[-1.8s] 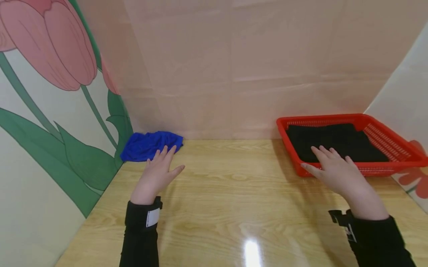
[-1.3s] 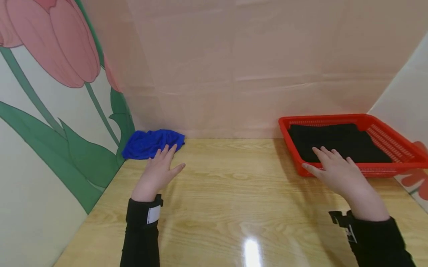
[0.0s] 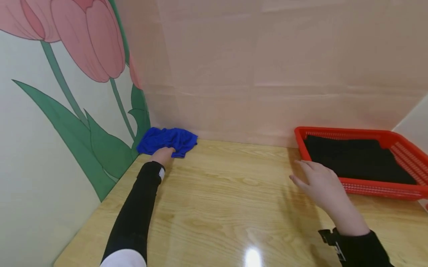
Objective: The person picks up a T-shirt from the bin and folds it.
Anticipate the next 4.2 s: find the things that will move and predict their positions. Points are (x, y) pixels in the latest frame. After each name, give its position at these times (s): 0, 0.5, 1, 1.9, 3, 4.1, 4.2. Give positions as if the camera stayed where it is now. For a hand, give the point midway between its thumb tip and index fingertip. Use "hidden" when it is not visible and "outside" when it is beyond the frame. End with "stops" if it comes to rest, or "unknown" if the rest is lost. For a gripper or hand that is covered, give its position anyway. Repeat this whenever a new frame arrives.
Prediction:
blue T-shirt: (168, 139) (167, 140) (168, 145) (193, 162) (208, 171) (215, 165) (215, 162)
left hand: (185, 155) (184, 157) (189, 161) (220, 182) (203, 160) (194, 146) (193, 142)
right hand: (302, 168) (300, 172) (291, 175) (257, 175) (244, 157) (260, 139) (263, 135)

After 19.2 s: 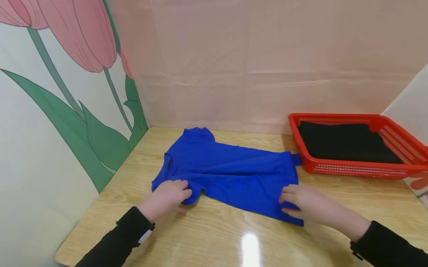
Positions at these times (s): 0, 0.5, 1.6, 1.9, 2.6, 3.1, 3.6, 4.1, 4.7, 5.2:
blue T-shirt: (231, 176) (232, 175) (232, 172) (231, 185) (232, 199) (232, 203) (232, 203) (234, 196) (234, 179) (234, 171)
left hand: (199, 204) (194, 190) (193, 185) (195, 216) (188, 247) (189, 250) (205, 190) (208, 186) (211, 170) (212, 161)
right hand: (293, 209) (296, 224) (325, 190) (325, 210) (326, 257) (319, 261) (289, 203) (285, 196) (282, 175) (281, 167)

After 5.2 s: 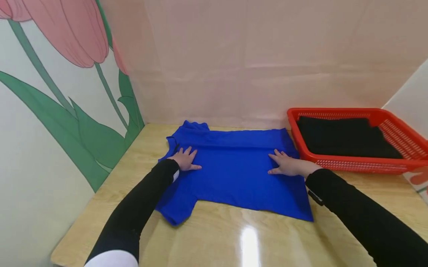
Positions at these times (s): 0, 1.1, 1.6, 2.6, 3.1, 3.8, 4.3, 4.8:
blue T-shirt: (232, 168) (230, 169) (229, 170) (228, 179) (229, 184) (230, 177) stops
left hand: (209, 159) (178, 215) (176, 225) (177, 242) (168, 223) (180, 168) (191, 152) (196, 151)
right hand: (279, 164) (302, 215) (305, 220) (309, 230) (318, 215) (308, 193) (299, 185) (295, 181)

